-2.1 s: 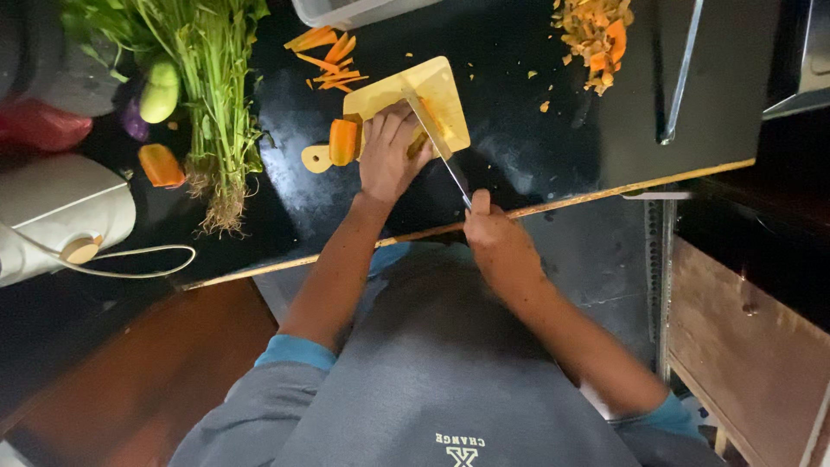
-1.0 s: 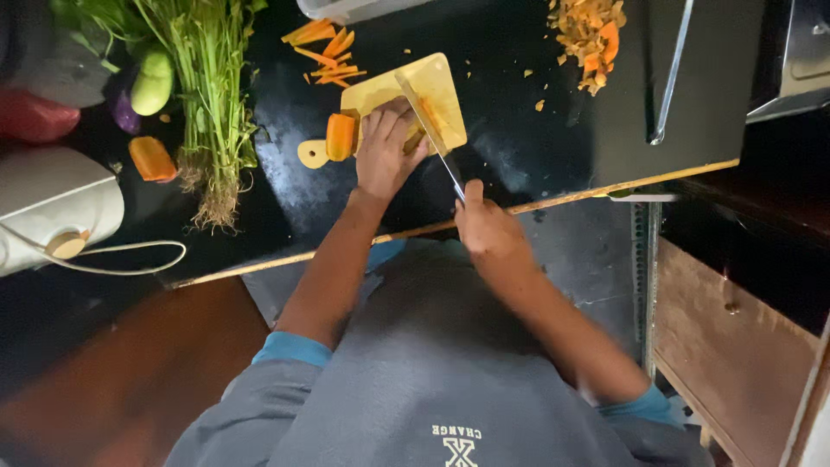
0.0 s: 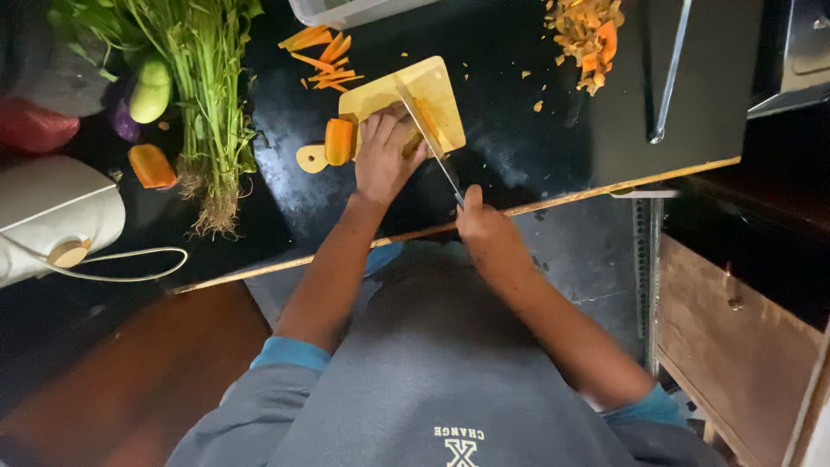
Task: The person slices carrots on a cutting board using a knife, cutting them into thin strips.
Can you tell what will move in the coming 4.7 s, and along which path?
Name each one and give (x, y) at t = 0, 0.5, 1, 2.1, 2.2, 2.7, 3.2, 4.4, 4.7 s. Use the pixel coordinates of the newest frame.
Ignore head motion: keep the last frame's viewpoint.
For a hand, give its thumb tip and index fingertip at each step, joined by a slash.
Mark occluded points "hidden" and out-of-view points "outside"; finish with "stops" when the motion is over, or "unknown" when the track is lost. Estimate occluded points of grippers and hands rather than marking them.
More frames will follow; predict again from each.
cleaver knife with black handle: (432, 139) (414, 114) (431, 135) (429, 144) (430, 142) (409, 100) (428, 140) stops
right hand: (460, 211)/(475, 206) (445, 177)/(459, 171) (456, 200)/(474, 190) (459, 207)/(473, 208) (456, 206)/(472, 201) (438, 158)/(455, 142) (452, 202)/(470, 197) (449, 210)/(466, 202) (449, 212)/(468, 203)

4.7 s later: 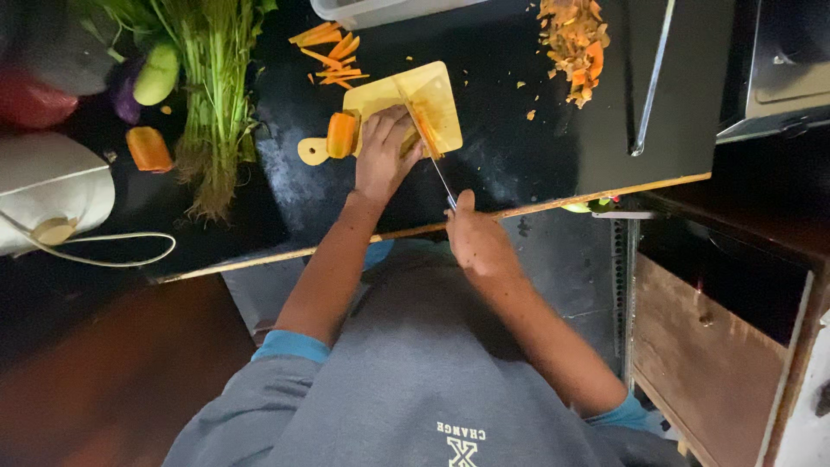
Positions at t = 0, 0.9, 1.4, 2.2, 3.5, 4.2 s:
cleaver knife with black handle: (427, 145) (430, 136) (428, 144) (409, 114) (428, 141) (415, 123)
right hand: (447, 212)/(465, 205) (450, 191)/(467, 182) (450, 207)/(468, 206) (438, 176)/(453, 167) (454, 208)/(470, 205) (438, 180)/(453, 174)

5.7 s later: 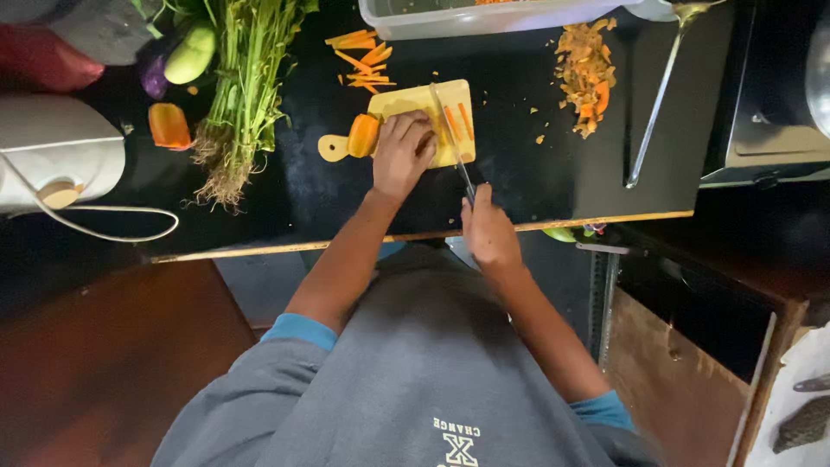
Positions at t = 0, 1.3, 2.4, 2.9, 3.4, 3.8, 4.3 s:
cleaver knife with black handle: (454, 144) (451, 139) (441, 145) (434, 144) (429, 120) (440, 161) (442, 161)
right hand: (464, 200)/(478, 197) (466, 195)/(480, 191) (454, 203)/(469, 201) (450, 201)/(466, 190) (439, 180)/(453, 171) (444, 210)/(458, 206) (445, 215)/(456, 214)

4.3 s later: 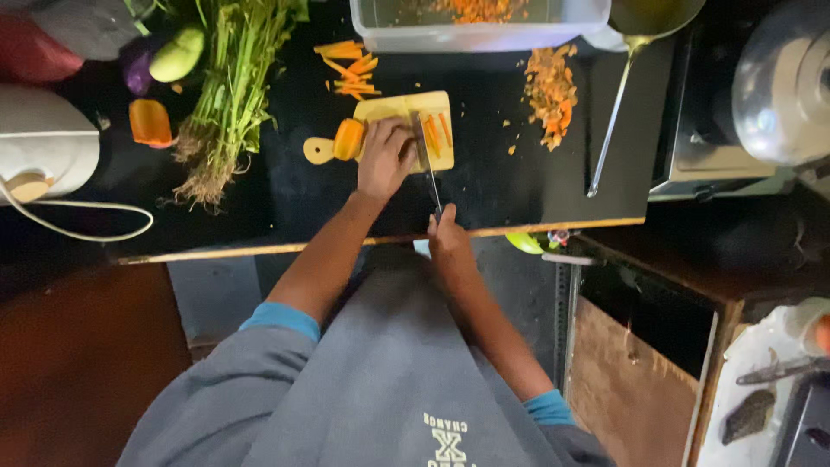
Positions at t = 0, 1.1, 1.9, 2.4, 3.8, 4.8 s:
cleaver knife with black handle: (428, 166) (431, 149) (434, 145) (486, 156) (475, 166) (469, 141)
carrot slices cut into thin strips: (432, 134) (414, 133) (412, 129) (444, 135) (389, 92) (363, 66)
left hand: (412, 149)/(409, 136) (411, 145)/(407, 128) (399, 139)/(400, 115) (418, 143)/(453, 131) (393, 109)/(401, 98) (418, 134)/(419, 124)
right hand: (429, 217)/(440, 217) (435, 198)/(447, 198) (436, 195)/(444, 195) (475, 206)/(477, 214) (467, 216)/(469, 221) (457, 194)/(459, 202)

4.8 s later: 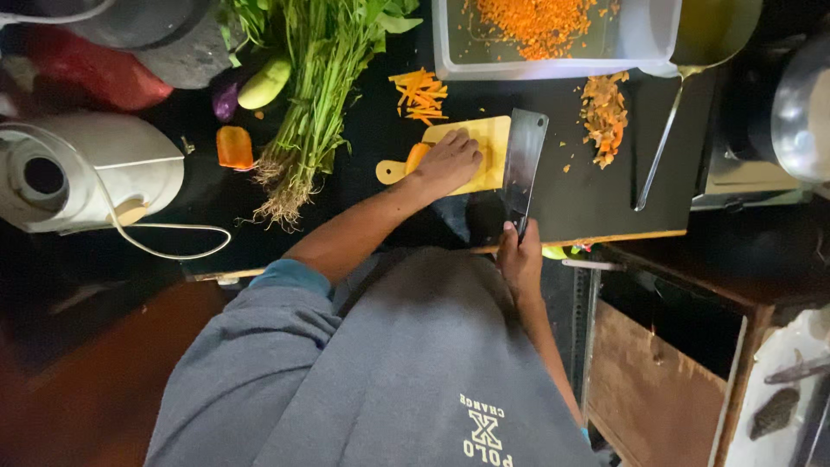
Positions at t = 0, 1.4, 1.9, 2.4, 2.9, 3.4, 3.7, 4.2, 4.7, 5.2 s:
cleaver knife with black handle: (521, 175) (430, 150) (519, 181) (503, 198) (504, 204) (496, 206) (497, 209) (495, 212) (487, 216) (497, 202)
thick carrot chunk: (416, 157) (416, 157) (424, 170) (433, 163) (446, 172) (451, 168) (451, 167) (444, 159) (439, 170) (462, 161)
left hand: (469, 166)/(470, 156) (398, 133)/(390, 107) (431, 190)/(417, 159) (437, 176)/(433, 156) (444, 177)/(432, 156) (449, 193)/(456, 155) (451, 194)/(461, 152) (438, 176)/(448, 148) (434, 183)/(441, 157) (453, 181)/(447, 150)
right hand: (508, 225)/(509, 232) (458, 190)/(468, 169) (520, 231)/(526, 227) (503, 252)/(504, 249) (502, 253)/(502, 251) (494, 253)/(493, 250) (492, 255)/(492, 255) (490, 258)/(489, 262) (482, 258)/(483, 259) (490, 250)/(489, 248)

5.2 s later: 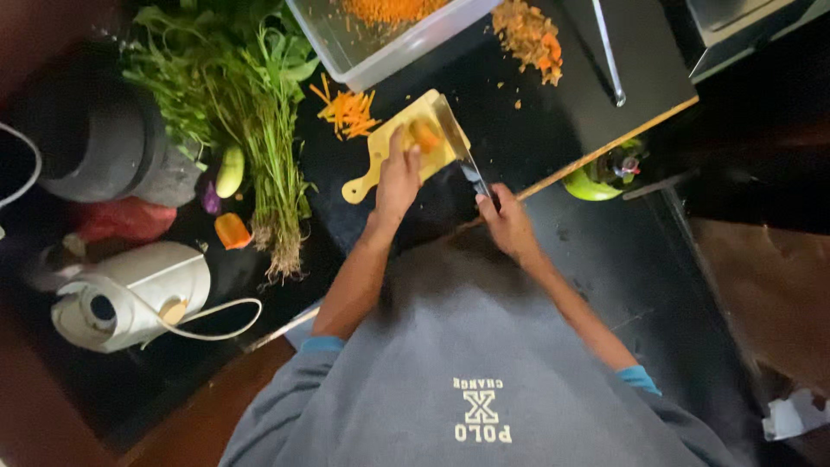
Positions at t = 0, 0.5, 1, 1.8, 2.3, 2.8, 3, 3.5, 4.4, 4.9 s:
cleaver knife with black handle: (463, 150) (461, 153) (453, 154) (441, 168) (438, 169) (433, 172) (436, 164) (460, 156) (451, 145) (437, 165)
left hand: (418, 155)/(400, 132) (426, 155)/(415, 127) (427, 157)/(411, 125) (428, 165)/(409, 139) (417, 158)/(405, 140) (415, 158)/(404, 142) (415, 158)/(406, 140) (423, 155)/(409, 126) (437, 166)/(418, 134) (430, 168)/(411, 141)
right hand: (480, 197)/(484, 197) (478, 198)/(481, 197) (471, 196)/(477, 193) (462, 203)/(475, 199) (460, 207)/(472, 199) (455, 211)/(466, 204) (459, 210)/(470, 205) (479, 202)/(488, 197) (473, 193)/(482, 188) (455, 203)/(464, 191)

